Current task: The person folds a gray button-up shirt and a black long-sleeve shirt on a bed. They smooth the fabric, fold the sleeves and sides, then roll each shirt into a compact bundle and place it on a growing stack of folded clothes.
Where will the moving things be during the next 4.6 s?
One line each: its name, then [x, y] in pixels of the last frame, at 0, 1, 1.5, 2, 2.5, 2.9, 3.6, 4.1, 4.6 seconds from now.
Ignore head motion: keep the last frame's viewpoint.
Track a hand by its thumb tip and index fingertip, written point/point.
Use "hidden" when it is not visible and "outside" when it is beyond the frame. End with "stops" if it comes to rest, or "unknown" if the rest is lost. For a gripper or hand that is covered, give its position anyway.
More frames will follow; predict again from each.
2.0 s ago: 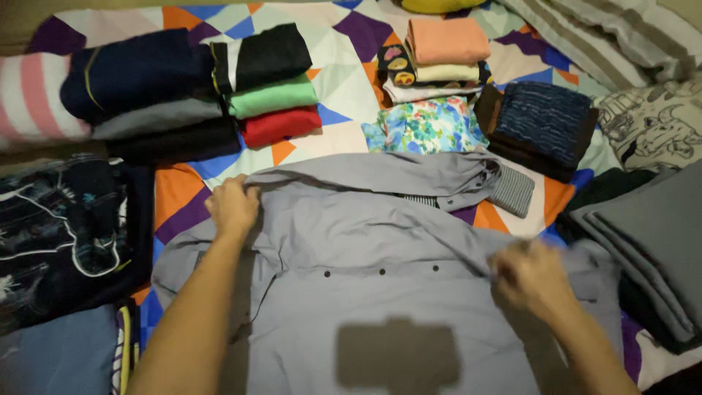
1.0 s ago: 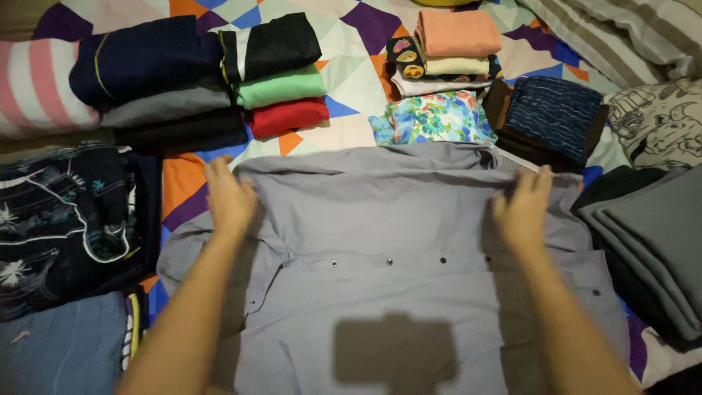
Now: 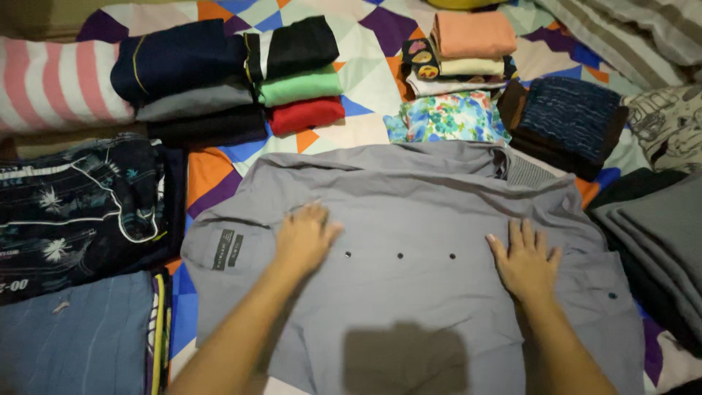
gray button-up shirt: [408, 272] [411, 257] [411, 278] [410, 290] [406, 285] [396, 276] [402, 271] [406, 277] [408, 280]
left hand: [341, 227]/[326, 210] [316, 126]/[317, 127] [285, 227]/[281, 209] [308, 224]/[317, 222] [294, 183]/[309, 186] [266, 166]/[280, 169] [345, 185]/[344, 170] [398, 252]/[397, 215] [432, 306]/[434, 259]
right hand: [485, 239]/[508, 218] [501, 162]/[514, 151] [510, 286]/[507, 259] [508, 291]/[513, 292] [397, 241]/[415, 222] [357, 175]/[357, 177] [374, 186]/[378, 169] [448, 285]/[445, 258] [525, 338]/[531, 335]

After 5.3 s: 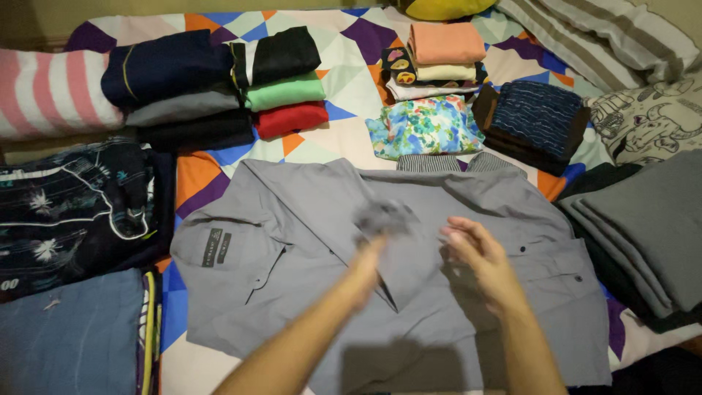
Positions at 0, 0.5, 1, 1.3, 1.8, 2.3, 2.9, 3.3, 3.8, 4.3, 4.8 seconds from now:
left hand: [383, 237]/[394, 238] [359, 226]/[343, 211] [375, 246]/[361, 211] [404, 310]/[404, 277] [401, 335]/[402, 322] [352, 314]/[344, 305] [314, 268]/[306, 261] [344, 295]/[345, 278] [393, 327]/[388, 269] [426, 281]/[438, 252] [420, 252]/[411, 218]
right hand: [456, 241]/[451, 226] [418, 248]/[426, 250] [420, 267]/[421, 246] [473, 279]/[476, 262] [526, 291]/[510, 296] [489, 289]/[497, 308] [511, 224]/[491, 213] [467, 202]/[442, 220] [500, 184]/[490, 182] [519, 148]/[521, 136] [426, 229]/[426, 214]

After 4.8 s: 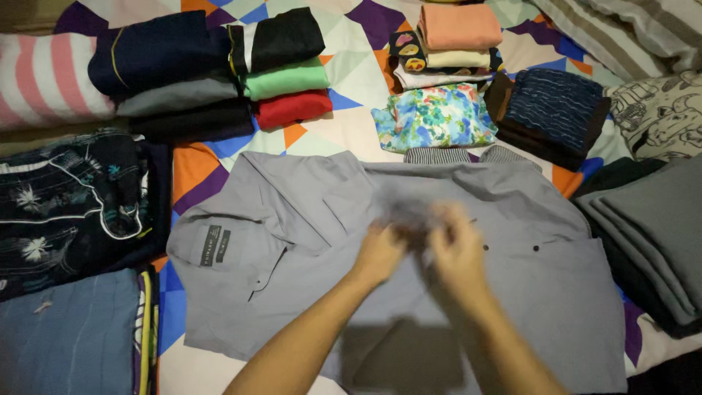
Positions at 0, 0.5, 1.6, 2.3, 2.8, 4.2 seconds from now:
gray button-up shirt: [397, 272] [395, 277] [399, 271] [390, 261] [404, 309] [402, 319]
left hand: [429, 253]/[420, 217] [353, 273]/[351, 244] [359, 259]/[358, 243] [297, 169]/[293, 157] [263, 328]/[273, 312] [374, 348]/[363, 289]
right hand: [437, 230]/[437, 215] [428, 270]/[421, 248] [471, 198]/[472, 178] [562, 195]/[571, 187] [600, 337]/[593, 324] [570, 286]/[600, 269]

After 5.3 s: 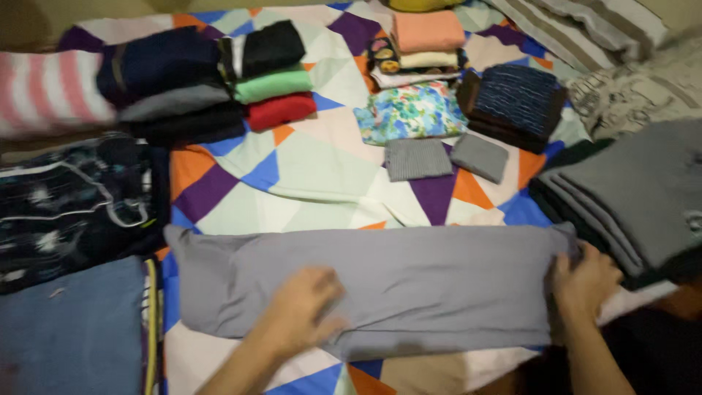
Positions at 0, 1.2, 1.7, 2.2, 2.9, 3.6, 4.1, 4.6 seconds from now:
gray button-up shirt: [382, 289] [389, 291] [379, 248] [377, 251] [379, 252] [375, 253] stops
left hand: [335, 319]/[335, 295] [251, 263]/[249, 243] [310, 267]/[308, 231] [305, 285]/[319, 269] [244, 235]/[228, 211] [213, 249]/[185, 242] [219, 265]/[187, 264] [213, 256]/[213, 243]
right hand: [558, 255]/[582, 245] [504, 240]/[515, 228] [435, 260]/[438, 240] [477, 289]/[471, 278] [499, 290]/[488, 287] [372, 272]/[381, 236] [400, 240]/[417, 210] [388, 224]/[409, 197]

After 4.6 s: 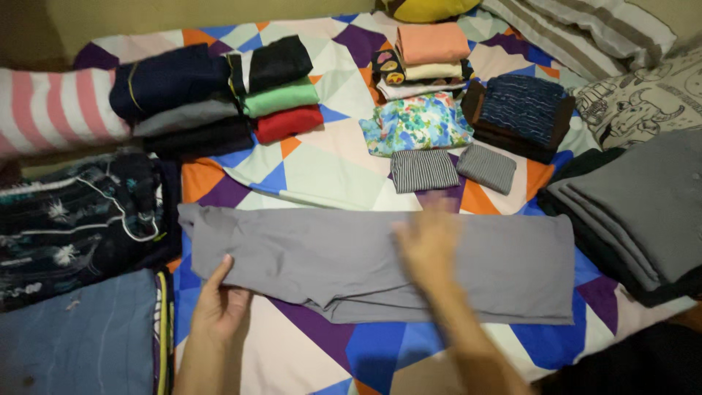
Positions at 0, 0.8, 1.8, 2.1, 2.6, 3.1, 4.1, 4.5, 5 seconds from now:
gray button-up shirt: [384, 263] [476, 233] [483, 266] [483, 268] [546, 258] [697, 185] outside stops
black long-sleeve shirt: [634, 353] [634, 353] [634, 353] [634, 353] [634, 353] [634, 353] outside outside [592, 271]
left hand: [228, 263]/[228, 251] [487, 260]/[472, 200] [411, 229]/[390, 207] [409, 229]/[405, 236] [457, 249]/[451, 231] [628, 197]/[594, 184] outside outside [530, 168]/[511, 153]
right hand: [399, 233]/[420, 207] [545, 230]/[498, 207] [551, 272]/[588, 278] [559, 285]/[545, 268] [610, 265]/[606, 247] outside outside outside [671, 345]/outside

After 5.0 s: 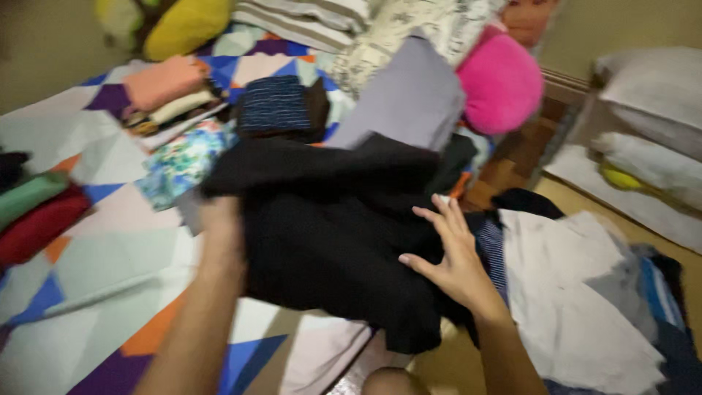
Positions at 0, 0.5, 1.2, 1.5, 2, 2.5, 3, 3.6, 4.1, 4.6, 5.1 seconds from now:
black long-sleeve shirt: [335, 230] [213, 291] [259, 274] [245, 282] [215, 290] [228, 291] [198, 317] [198, 320] [205, 315] [189, 290] [245, 266]
left hand: [239, 171]/[230, 162] outside [131, 362]/[107, 377] [154, 323]/[90, 295] [6, 366]/[12, 348] [58, 342]/[47, 336] [14, 348]/outside outside/[32, 387] outside/[67, 367] outside [40, 380]/[39, 351]
right hand: [406, 258]/[418, 213] [276, 297]/[284, 247] [285, 237]/[286, 245] [257, 246]/[274, 237] [257, 269]/[260, 234] [262, 370]/[263, 348] [254, 312]/[250, 278] [320, 231]/[315, 224] [305, 195]/[314, 173] [353, 193]/[346, 178] [282, 261]/[286, 254]

